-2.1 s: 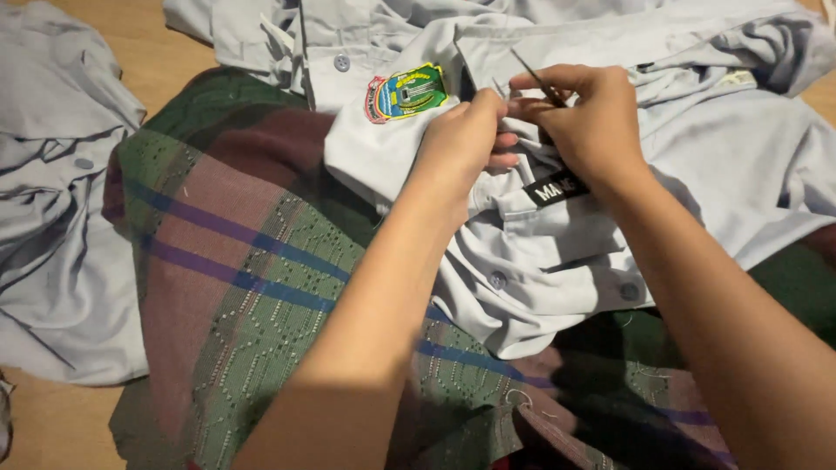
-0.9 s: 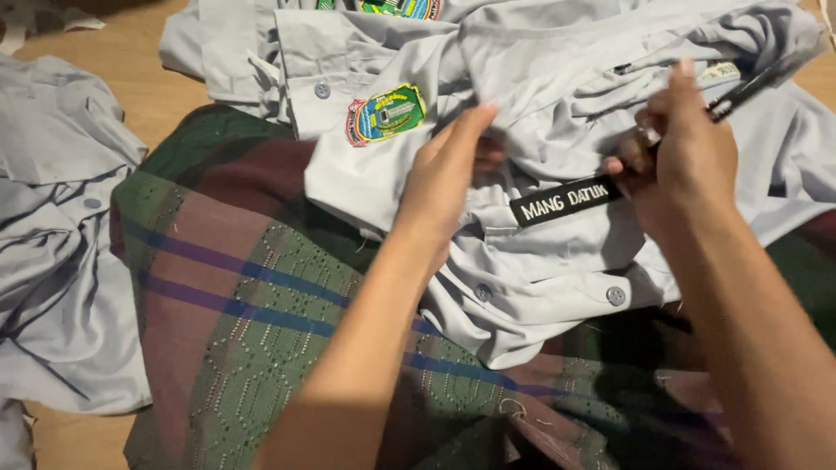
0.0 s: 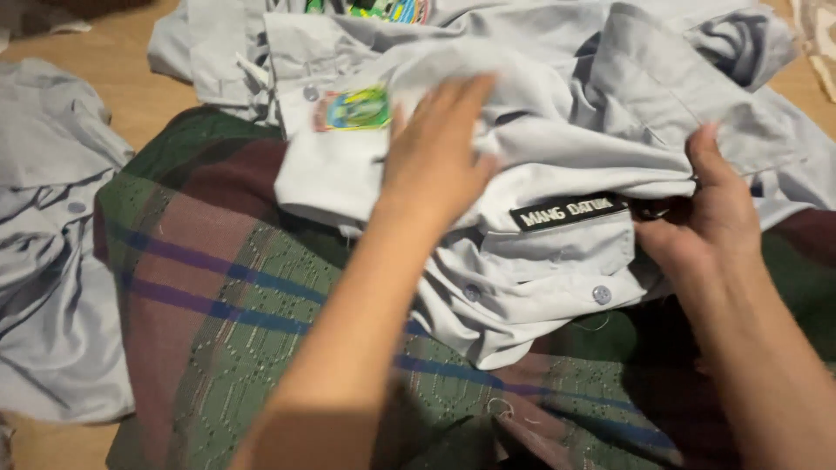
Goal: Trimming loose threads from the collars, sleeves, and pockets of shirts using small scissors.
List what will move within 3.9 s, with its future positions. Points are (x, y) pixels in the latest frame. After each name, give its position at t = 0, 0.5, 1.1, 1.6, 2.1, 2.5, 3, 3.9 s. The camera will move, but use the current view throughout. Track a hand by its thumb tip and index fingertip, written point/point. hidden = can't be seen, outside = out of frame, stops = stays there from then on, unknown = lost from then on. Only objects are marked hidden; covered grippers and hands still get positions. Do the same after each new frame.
black thread snips: (657, 209) (801, 197) (684, 158) (787, 159) (590, 132) (627, 164) (626, 122) (719, 132)
grey uniform shirt with black name tag: (549, 176) (557, 183) (542, 193) (541, 188) (521, 192) (527, 198) (525, 196) (532, 195)
left hand: (490, 159)/(489, 79) (493, 184)/(405, 104) (472, 163)/(396, 111) (477, 163)/(400, 105) (454, 197)/(473, 180) (456, 189)/(460, 168) stops
right hand: (714, 127)/(678, 131) (712, 177)/(802, 176) (610, 190)/(628, 173) (737, 153)/(723, 171) (573, 136)/(579, 106) (609, 160)/(629, 135) (601, 122)/(591, 100) (709, 115)/(683, 127)

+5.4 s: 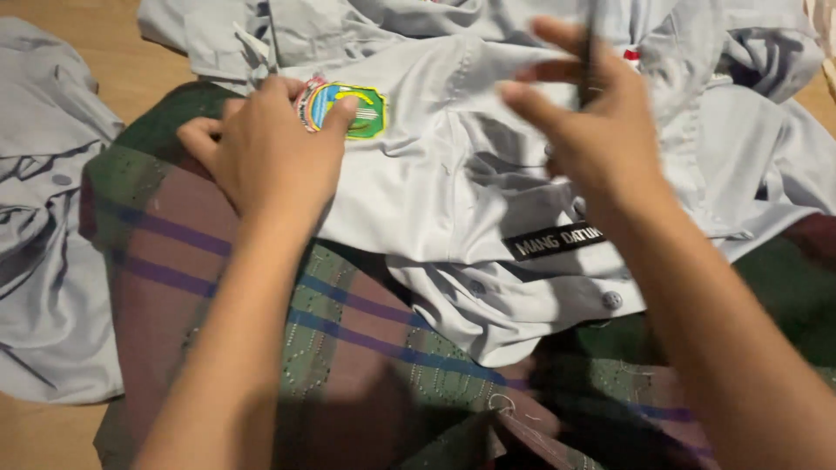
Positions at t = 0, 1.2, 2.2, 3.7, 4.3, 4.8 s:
black thread snips: (589, 65) (446, 68) (445, 115) (422, 118) (373, 82) (364, 79)
left hand: (349, 103)/(301, 95) (333, 99)/(317, 104) (337, 69)/(333, 90) (357, 60)/(341, 76) (336, 58)/(321, 76) (328, 38)/(309, 60)
right hand: (508, 98)/(537, 24) (386, 93)/(388, 92) (414, 129)/(429, 90) (401, 123)/(411, 95) (379, 94)/(378, 72) (375, 86)/(377, 73)

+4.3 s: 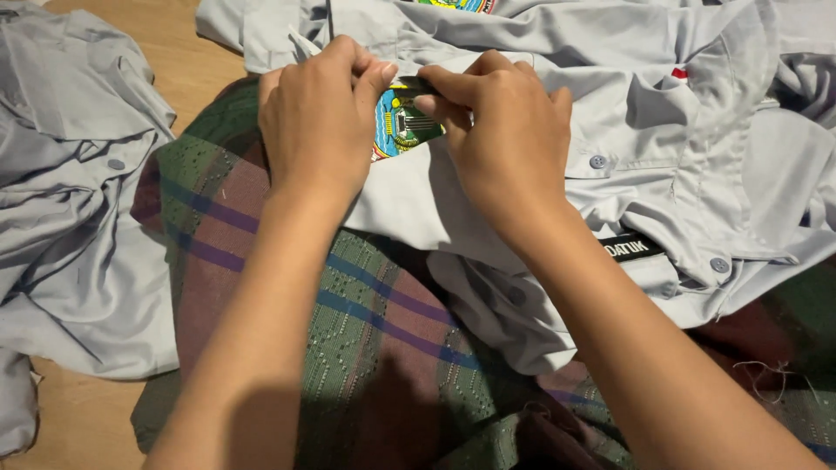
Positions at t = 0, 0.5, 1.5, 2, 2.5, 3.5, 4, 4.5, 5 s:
black thread snips: (421, 86) (411, 83) (416, 82) (423, 86) (413, 80) (522, 126) (521, 130) (527, 132) (526, 103)
left hand: (386, 62)/(370, 79) (381, 43)/(361, 63) (393, 57)/(383, 72) (391, 59)/(378, 68) (388, 56)/(372, 58) outside (400, 20)/(378, 17) (416, 71)/(394, 52) (419, 127)/(401, 95)
right hand: (426, 98)/(425, 77) (422, 91)/(424, 78) (428, 95)/(428, 74) (432, 100)/(432, 78) (427, 94)/(429, 75) (503, 109)/(499, 93) (505, 116)/(502, 98) (510, 118)/(507, 99) (514, 79)/(490, 70)

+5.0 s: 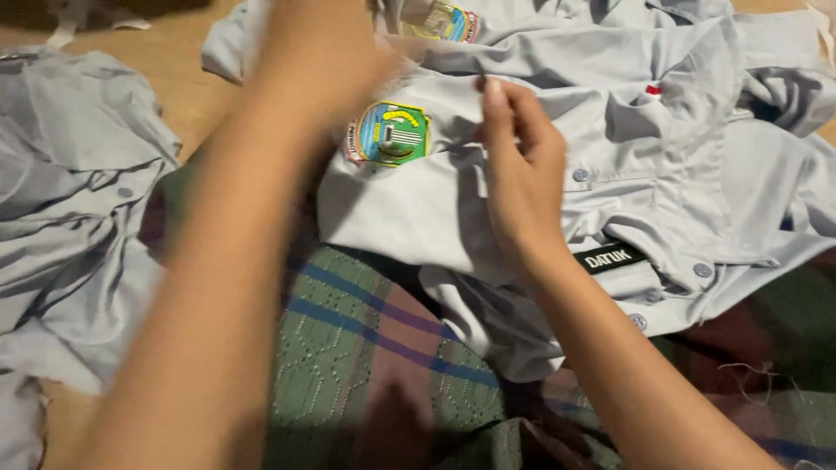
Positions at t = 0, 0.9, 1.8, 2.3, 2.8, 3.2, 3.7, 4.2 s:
black thread snips: (503, 117) (449, 155) (456, 114) (517, 73) (484, 117) (469, 140) (457, 141) (459, 141)
left hand: (407, 143)/(388, 114) (396, 108)/(409, 110) (404, 114)/(411, 96) (446, 147)/(421, 104) (401, 80)/(392, 93) (402, 145)/(401, 123) (399, 133)/(408, 114) (400, 134)/(414, 115)
right hand: (490, 97)/(469, 88) (436, 155)/(434, 134) (431, 115)/(425, 126) (493, 45)/(486, 90) (474, 121)/(461, 121) (448, 155)/(447, 118) (444, 152)/(443, 121) (447, 151)/(442, 125)

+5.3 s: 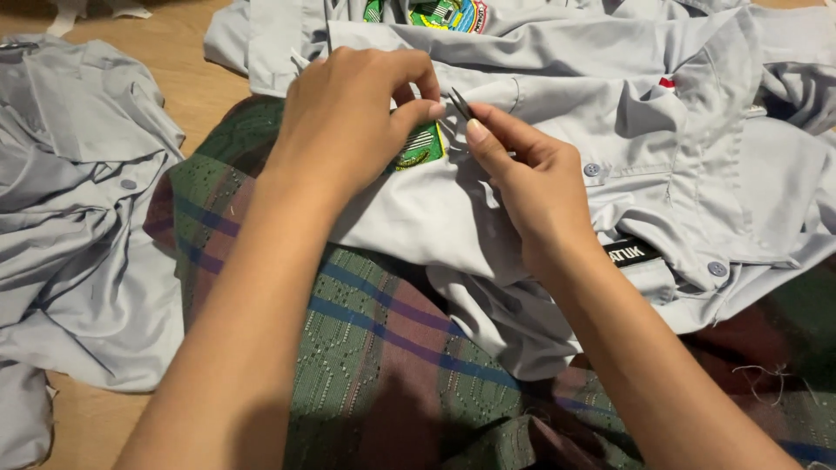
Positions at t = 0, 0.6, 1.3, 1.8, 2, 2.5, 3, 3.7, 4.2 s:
black thread snips: (470, 115) (492, 122) (487, 117) (484, 121) (478, 121) (474, 99) (498, 130) (454, 111) (448, 106)
left hand: (428, 105)/(423, 103) (422, 49)/(413, 69) (424, 68)/(407, 78) (433, 119)/(410, 78) (404, 124)/(411, 98) (412, 125)/(421, 97) (437, 132)/(395, 109) (418, 96)/(403, 101) (414, 85)/(404, 95)
right hand: (473, 135)/(470, 111) (464, 128)/(466, 91) (468, 129)/(474, 97) (458, 123)/(458, 99) (459, 125)/(457, 102) (479, 118)/(478, 95) (477, 142)/(480, 100) (469, 133)/(453, 96) (472, 132)/(456, 89)

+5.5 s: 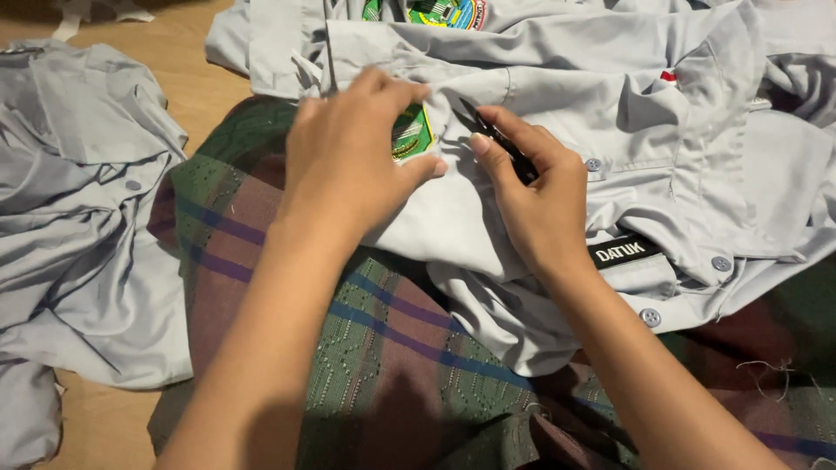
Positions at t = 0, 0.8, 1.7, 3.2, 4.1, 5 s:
black thread snips: (499, 140) (457, 139) (446, 142) (510, 111) (573, 133) (623, 164)
left hand: (438, 167)/(422, 89) (399, 144)/(403, 117) (404, 144)/(408, 125) (418, 147)/(432, 119) (413, 156)/(418, 146) (511, 147)/(523, 72)
right hand: (476, 148)/(479, 113) (437, 149)/(443, 114) (439, 152)/(437, 128) (508, 102)/(495, 134) (505, 139)/(525, 101) (594, 137)/(570, 123)

